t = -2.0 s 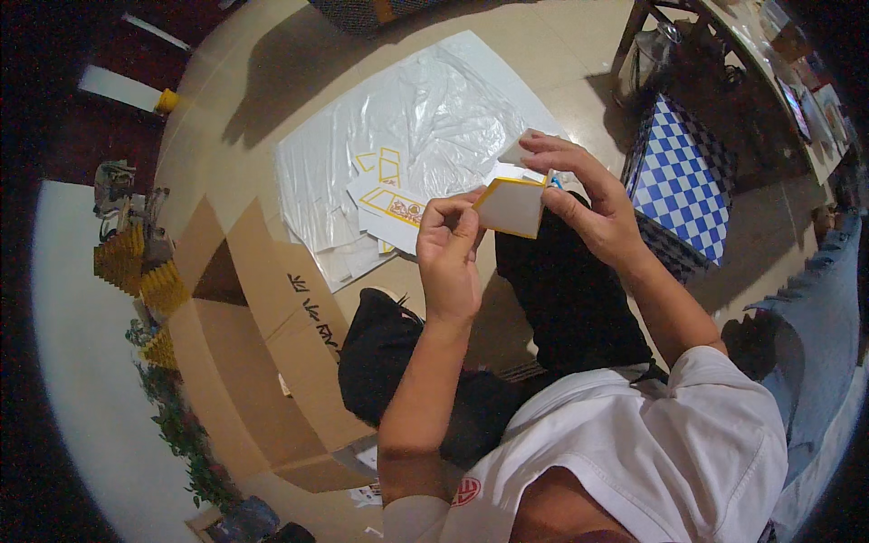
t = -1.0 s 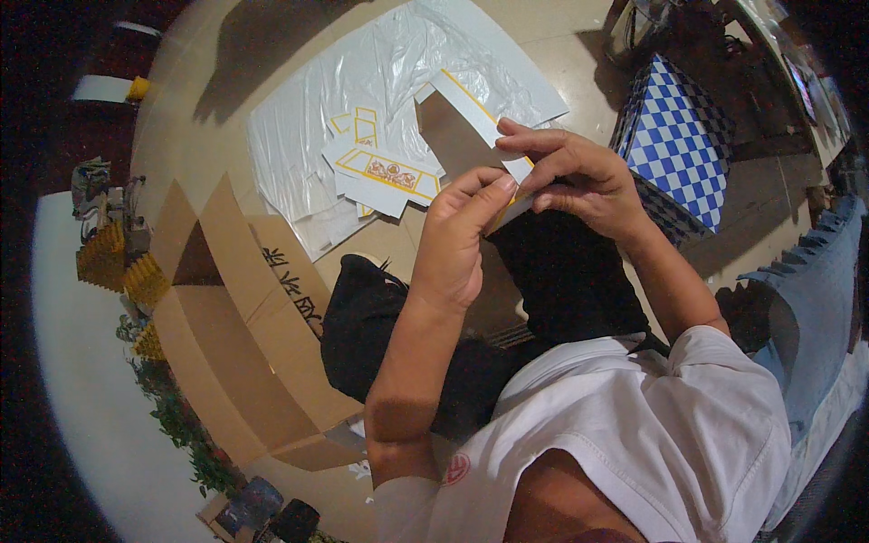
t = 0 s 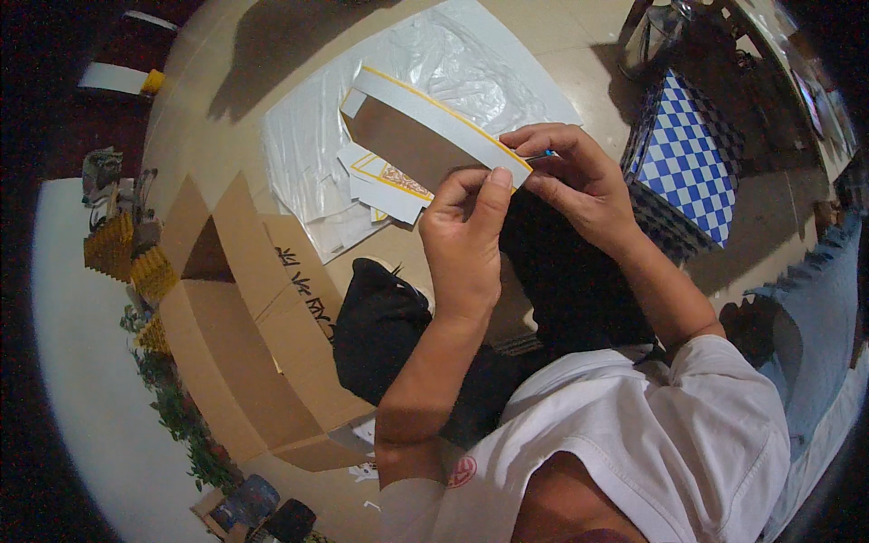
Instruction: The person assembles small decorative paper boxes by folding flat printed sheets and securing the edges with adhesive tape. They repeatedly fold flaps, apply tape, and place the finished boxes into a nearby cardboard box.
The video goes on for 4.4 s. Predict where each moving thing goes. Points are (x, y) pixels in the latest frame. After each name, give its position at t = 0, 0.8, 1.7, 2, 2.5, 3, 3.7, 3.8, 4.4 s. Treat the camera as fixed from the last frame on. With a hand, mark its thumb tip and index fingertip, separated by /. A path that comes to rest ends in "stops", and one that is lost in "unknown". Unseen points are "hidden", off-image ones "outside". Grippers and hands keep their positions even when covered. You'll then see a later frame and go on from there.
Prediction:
folded white paper box with yellow trim: (432, 136) (443, 150) (404, 136) (416, 137) (440, 158) (445, 156) (434, 164) (433, 163) (401, 148)
left hand: (500, 173)/(505, 180) (451, 157)/(468, 152) (483, 161)/(477, 161) (487, 158)/(488, 162) (452, 168)/(451, 170) (458, 158)/(459, 160) (442, 158)/(445, 158) (445, 156)/(447, 156) (434, 143)/(438, 144)
right hand: (529, 185)/(524, 149) (513, 161)/(498, 134) (496, 164)/(489, 136) (512, 148)/(501, 128) (575, 182)/(576, 175) (562, 179)/(564, 177) (563, 190)/(563, 194) (564, 190)/(563, 194) (519, 139)/(512, 118)

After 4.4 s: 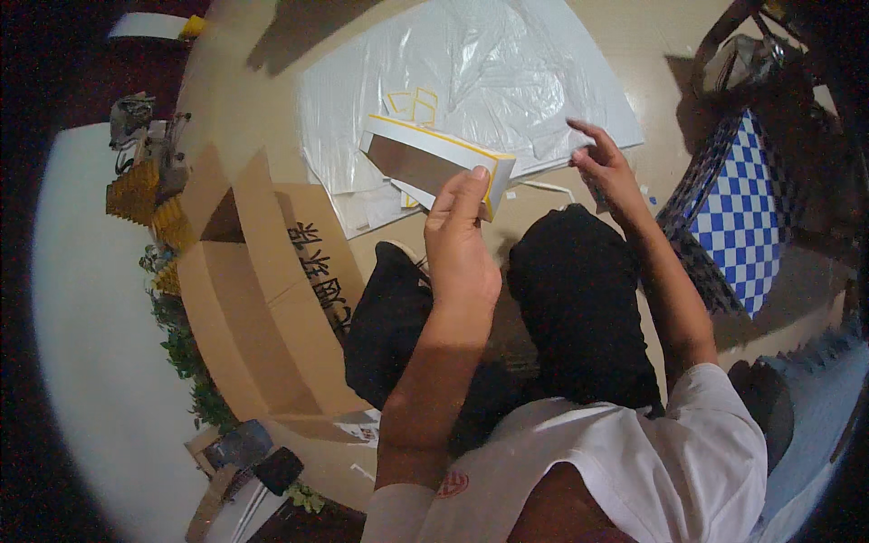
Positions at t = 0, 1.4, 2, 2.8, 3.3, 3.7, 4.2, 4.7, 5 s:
folded white paper box with yellow trim: (437, 160) (336, 121) (284, 147) (329, 213) (271, 399) hidden hidden hidden hidden
left hand: (474, 172)/(479, 171) (391, 233)/(416, 209) (318, 247)/(339, 218) (330, 245)/(306, 208) (210, 315)/(203, 314) (277, 285)/(267, 260) (437, 303)/(448, 281) (437, 299)/(450, 280) (437, 281)/(453, 264)
right hand: (575, 161)/(573, 133) (462, 153)/(453, 110) (399, 203)/(395, 118) (409, 192)/(401, 164) (429, 232)/(426, 207) (483, 224)/(485, 204) (489, 204)/(489, 177) (488, 203)/(485, 180) (481, 192)/(489, 189)

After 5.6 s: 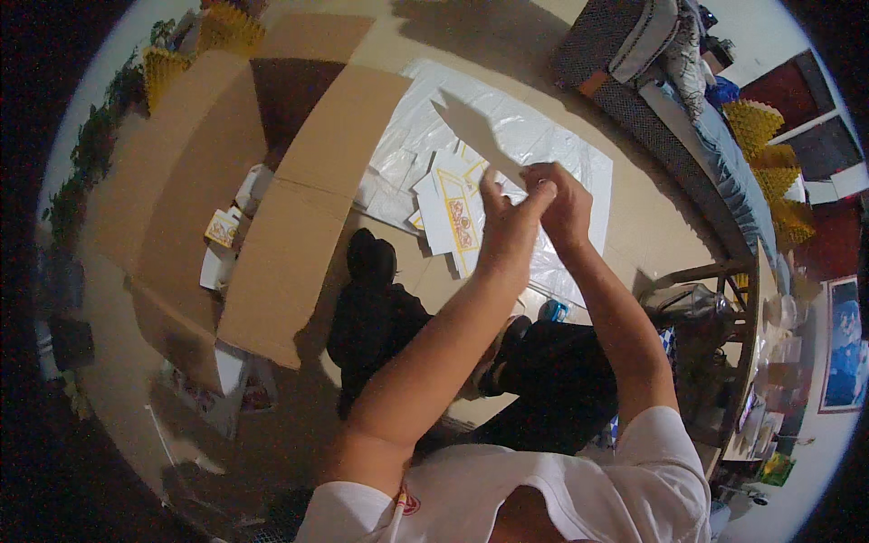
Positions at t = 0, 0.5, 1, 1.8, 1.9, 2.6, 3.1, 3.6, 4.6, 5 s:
white box sheet with yellow borders and orange dragon print: (482, 138) (598, 146) (610, 188) (579, 210) (578, 215) (585, 183) (601, 168) (601, 170) (520, 200) (526, 238)
left hand: (549, 184)/(497, 168) (553, 195)/(542, 173) (539, 172)/(500, 114) (556, 174)/(546, 157) (553, 175)/(548, 167) (552, 186)/(552, 175) (540, 179)/(534, 177) (548, 173)/(557, 159) (478, 132)/(475, 129) (486, 135)/(486, 129)
right hand: (525, 185)/(530, 177) (624, 184)/(617, 166) (608, 178)/(598, 161) (567, 186)/(549, 170) (563, 186)/(546, 171) (571, 175)/(557, 191) (602, 176)/(580, 180) (593, 179)/(564, 182) (513, 218)/(523, 218) (523, 207)/(517, 189)

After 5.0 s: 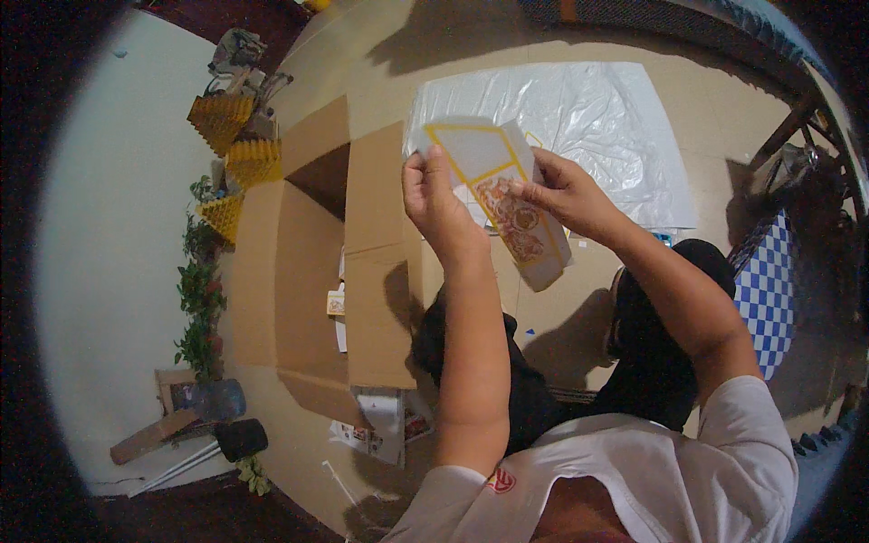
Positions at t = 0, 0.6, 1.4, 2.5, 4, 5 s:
white box sheet with yellow borders and orange dragon print: (511, 214) (543, 244) (539, 239) (535, 227) (555, 208) (546, 208)
left hand: (436, 151)/(438, 144) (477, 149)/(478, 148) (498, 148)/(501, 128) (510, 156)/(489, 148) (528, 161)/(478, 138) (521, 168)/(497, 154)
right hand: (517, 181)/(512, 165) (537, 148)/(525, 147) (532, 138)/(529, 143) (536, 158)/(526, 133) (569, 121)/(560, 107) (547, 168)/(542, 149)

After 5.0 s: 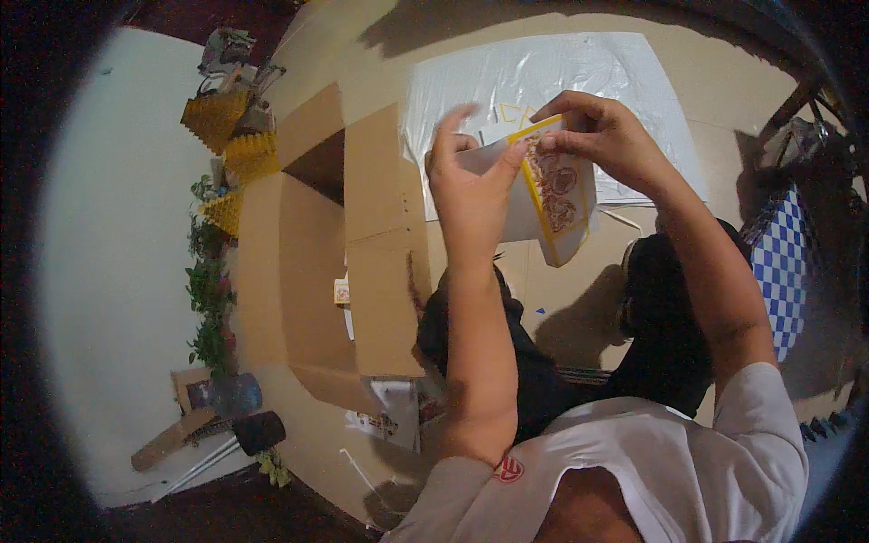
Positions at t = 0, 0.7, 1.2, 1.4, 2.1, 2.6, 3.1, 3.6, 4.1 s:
white box sheet with yellow borders and orange dragon print: (546, 187) (559, 81) (555, 97) (535, 120) (498, 83) (506, 106) (512, 172) (536, 197) (538, 203)
left hand: (517, 146)/(489, 133) (528, 141)/(511, 129) (550, 150)/(534, 138) (527, 139)/(509, 137) (508, 131)/(501, 122) (450, 136)/(426, 131) (458, 157)/(438, 134) (476, 158)/(473, 138) (482, 154)/(470, 136)
right hand: (544, 145)/(538, 124) (600, 64)/(590, 71) (587, 83)/(580, 73) (564, 98)/(544, 99) (557, 101)/(544, 73) (562, 102)/(557, 104) (539, 142)/(537, 154) (548, 105)/(532, 120) (539, 113)/(525, 134)

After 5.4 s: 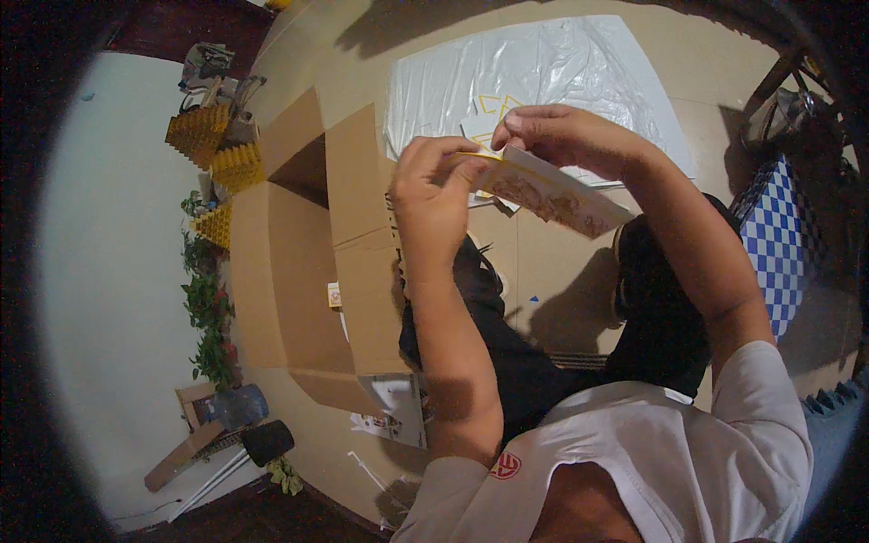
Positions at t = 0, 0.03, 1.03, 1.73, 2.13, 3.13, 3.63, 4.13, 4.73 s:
white box sheet with yellow borders and orange dragon print: (543, 193) (547, 187) (561, 201) (497, 163) (506, 168) (538, 186) (513, 191) (514, 181) (533, 209)
left hand: (480, 163)/(469, 151) (472, 161)/(459, 152) (519, 184)/(508, 138) (470, 165)/(456, 162) (457, 163)/(440, 163) (532, 168)/(502, 133) (504, 152)/(486, 133) (492, 147)/(498, 139) (515, 155)/(513, 139)
right hand: (510, 133)/(505, 154) (513, 133)/(509, 154) (526, 155)/(521, 159) (525, 175)/(509, 139) (534, 149)/(520, 127) (530, 157)/(506, 116) (531, 142)/(513, 123) (535, 141)/(530, 130) (533, 143)/(527, 138)

